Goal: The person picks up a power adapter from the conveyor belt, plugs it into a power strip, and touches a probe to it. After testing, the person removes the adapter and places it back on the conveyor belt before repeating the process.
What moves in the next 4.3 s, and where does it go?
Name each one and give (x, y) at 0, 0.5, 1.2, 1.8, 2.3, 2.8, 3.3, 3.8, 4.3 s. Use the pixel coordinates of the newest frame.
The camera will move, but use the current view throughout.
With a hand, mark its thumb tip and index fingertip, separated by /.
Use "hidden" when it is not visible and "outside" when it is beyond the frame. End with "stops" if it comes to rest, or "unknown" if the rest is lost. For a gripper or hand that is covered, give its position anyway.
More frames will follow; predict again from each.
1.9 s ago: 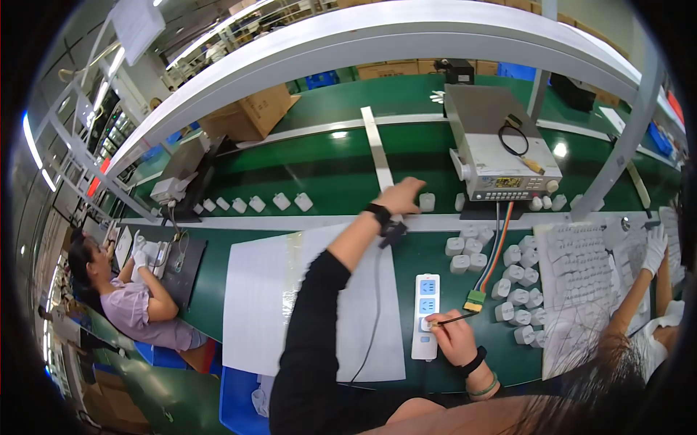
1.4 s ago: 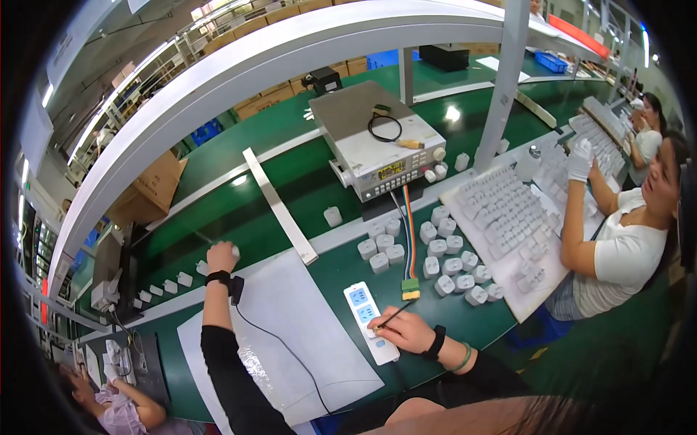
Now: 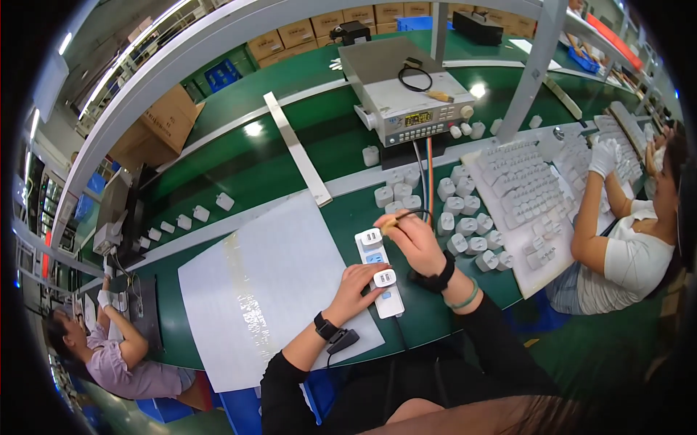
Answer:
black probe cable with yellow plug: (392, 222) (376, 234) (359, 230) (366, 224) (353, 228) (364, 226) (362, 231) (397, 226) (394, 270)
white power adapter: (384, 278) (329, 167) (374, 155) stops
white power adapter: (224, 201) (224, 201) (274, 224) (331, 247) (369, 278) (380, 278) stops
left hand: (382, 291)/(385, 267) (333, 187)/(326, 158) (231, 182)/(231, 178) (333, 260)/(318, 232) (364, 286)/(355, 263) (344, 242)/(339, 214) (359, 249)/(350, 226) (372, 246)/(369, 224) (369, 247)/(366, 225)
right hand: (389, 238)/(383, 232) (376, 238)/(373, 236) (361, 239)/(357, 237) (369, 235)/(366, 230) (355, 238)/(351, 234) (361, 236)/(359, 233) (362, 240)/(360, 237) (399, 232)/(390, 228) (392, 278)/(388, 272)

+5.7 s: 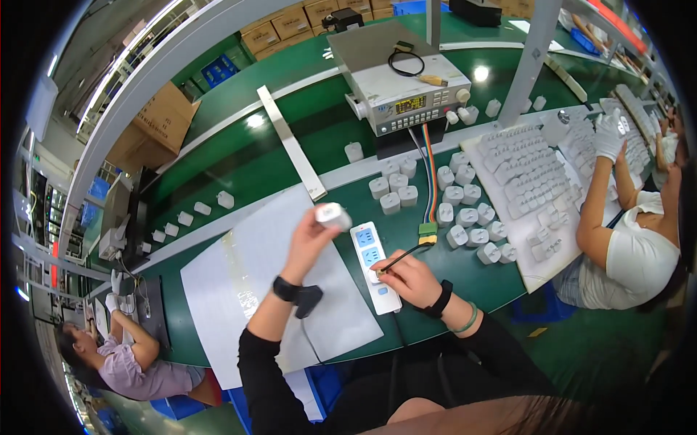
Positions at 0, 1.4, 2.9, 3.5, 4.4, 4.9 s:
black probe cable with yellow plug: (383, 271) (374, 227) (366, 226) (372, 216) (396, 267) (388, 274)
white power adapter: (375, 276) (332, 213) (354, 148) stops
white power adapter: (332, 216) (364, 235) (364, 235) (365, 233) (351, 238) (308, 152)
white power adapter: (225, 199) (225, 199) (380, 272) stops
left hand: (335, 225)/(328, 203) (341, 233)/(334, 208) (380, 283)/(375, 260) (361, 238)/(357, 213) (377, 243)/(376, 218) (331, 154)/(328, 137)
right hand: (384, 278)/(378, 269) (376, 232)/(371, 227) (368, 234)/(365, 226) (372, 229)/(366, 223) (398, 273)/(388, 266) (390, 280)/(383, 271)

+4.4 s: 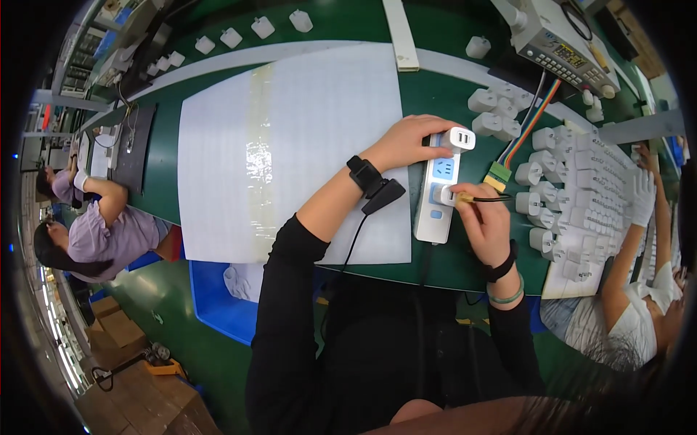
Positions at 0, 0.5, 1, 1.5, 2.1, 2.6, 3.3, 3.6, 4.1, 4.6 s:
black probe cable with yellow plug: (466, 198) (451, 199) (450, 202) (450, 194) (445, 193) (448, 192) (468, 132) (463, 136) (459, 142) (463, 135)
white power adapter: (460, 139) (472, 10) (548, 42) (548, 42) (548, 42) (548, 42) (548, 42) (548, 42) hidden hidden
white power adapter: (445, 195) (445, 195) (445, 195) (445, 195) (445, 195) (445, 195) (457, 201) (496, 33) (574, 52) (574, 52)
white power adapter: (301, 21) (301, 21) (366, 38) (426, 64) (458, 144) stops
white power adapter: (262, 27) (262, 27) (262, 27) (262, 27) (262, 27) (262, 27) (262, 27) (262, 27) (262, 27) (409, 81)
left hand: (449, 156)/(461, 129) (439, 35)/(444, 17) (344, 27)/(331, 8) (406, 76)/(407, 52) (441, 154)/(450, 128) (430, 185)/(439, 148) (432, 205)/(447, 184) (451, 62)/(458, 31) (395, 14)/(395, 8) (387, 100)/(393, 74)
right hand: (464, 205)/(458, 191) (449, 206)/(448, 193) (450, 208)/(448, 194) (445, 203)/(443, 188) (441, 202)/(440, 188) (446, 200)/(445, 187) (469, 139)/(464, 134) (461, 143)/(457, 136) (459, 148)/(455, 141) (463, 141)/(459, 134)

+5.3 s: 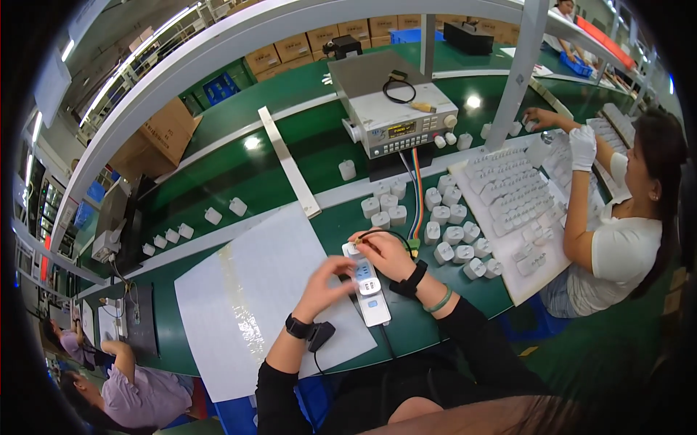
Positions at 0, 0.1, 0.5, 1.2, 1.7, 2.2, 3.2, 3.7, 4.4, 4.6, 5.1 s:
black probe cable with yellow plug: (358, 240) (355, 242) (369, 230) (375, 284) (376, 288) (374, 285) (366, 238) (363, 242) (359, 245) stops
white power adapter: (352, 249) (352, 249) (355, 246) (328, 184) (341, 151) (341, 151) (341, 151) (341, 151) (341, 151) (341, 151) hidden
white power adapter: (369, 286) (369, 286) (369, 286) (369, 286) (369, 286) (369, 286) (368, 284) (315, 169) (334, 155) stops
white power adapter: (237, 207) (237, 207) (237, 207) (237, 207) (237, 207) (318, 210) (351, 247) stops
white power adapter: (212, 216) (212, 216) (212, 216) (212, 216) (212, 216) (212, 216) (212, 216) (212, 216) (264, 192) (289, 206) (365, 285)
left hand: (359, 284)/(354, 259) (356, 267)/(348, 245) (363, 260)/(358, 239) (336, 198)/(330, 169) (307, 167)/(307, 155) (312, 224)/(307, 205) (372, 299)/(375, 277) (324, 188)/(320, 161) (257, 194)/(257, 193) (298, 227)/(287, 207) (369, 300)/(364, 281)
right hand: (360, 246)/(358, 241) (359, 246)/(357, 242) (365, 237)/(359, 236) (373, 289)/(369, 282) (376, 294)/(370, 286) (375, 289)/(368, 284) (369, 249)/(363, 245) (363, 247)/(361, 243) (360, 251)/(353, 244) stops

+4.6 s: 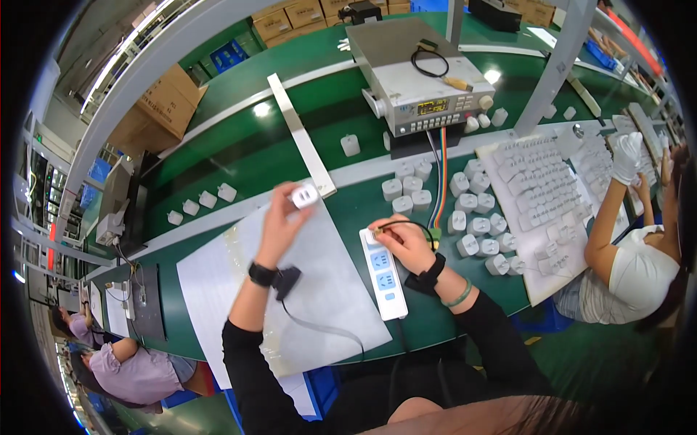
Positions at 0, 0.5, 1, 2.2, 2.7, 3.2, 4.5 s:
black probe cable with yellow plug: (379, 231) (376, 230) (375, 231) (389, 280) (391, 283) (391, 281) (381, 228)
white power adapter: (371, 237) (371, 237) (371, 237) (342, 148) (358, 147) stops
white power adapter: (304, 196) (385, 284) stops
white power adapter: (227, 192) (227, 192) (227, 192) (227, 192) (294, 207) (361, 222) (369, 242)
left hand: (312, 211)/(300, 188) (386, 292)/(382, 272) (367, 254)/(362, 230) (346, 157)/(339, 136) (252, 178)/(252, 177) (364, 235)/(359, 211) (386, 290)/(392, 268)
right hand: (380, 237)/(374, 228) (377, 238)/(372, 229) (377, 238)/(375, 229) (389, 288)/(386, 279) (389, 291)/(384, 281) (391, 287)/(385, 279) (382, 234)/(380, 231)

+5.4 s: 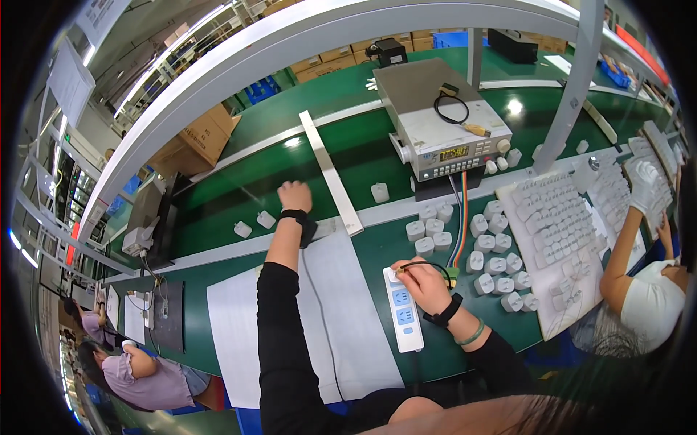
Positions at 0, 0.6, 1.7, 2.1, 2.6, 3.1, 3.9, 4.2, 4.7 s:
black probe cable with yellow plug: (400, 270) (400, 264) (416, 286) (419, 304) (415, 309) (410, 306) (409, 309) (410, 308) (411, 262)
white power adapter: (393, 276) (393, 276) (399, 274) (382, 247) (396, 200) stops
white power adapter: (356, 279) (403, 306) (406, 314) stops
white power adapter: (266, 220) (266, 220) (266, 220) (266, 220) (266, 220) (330, 203) (398, 273) stops
left hand: (313, 194)/(309, 188) (400, 315)/(399, 293) (406, 279)/(405, 258) (391, 252)/(386, 226) (366, 190)/(365, 177) (326, 209)/(321, 192) (400, 281)/(400, 260) (398, 303)/(397, 279) (413, 323)/(418, 300)
right hand: (405, 274)/(401, 269) (401, 271)/(400, 265) (419, 290)/(411, 285) (416, 311)/(413, 304) (411, 316)/(408, 310) (406, 315)/(404, 309) (406, 316)/(405, 308) (411, 313)/(408, 307) (413, 269)/(409, 266)

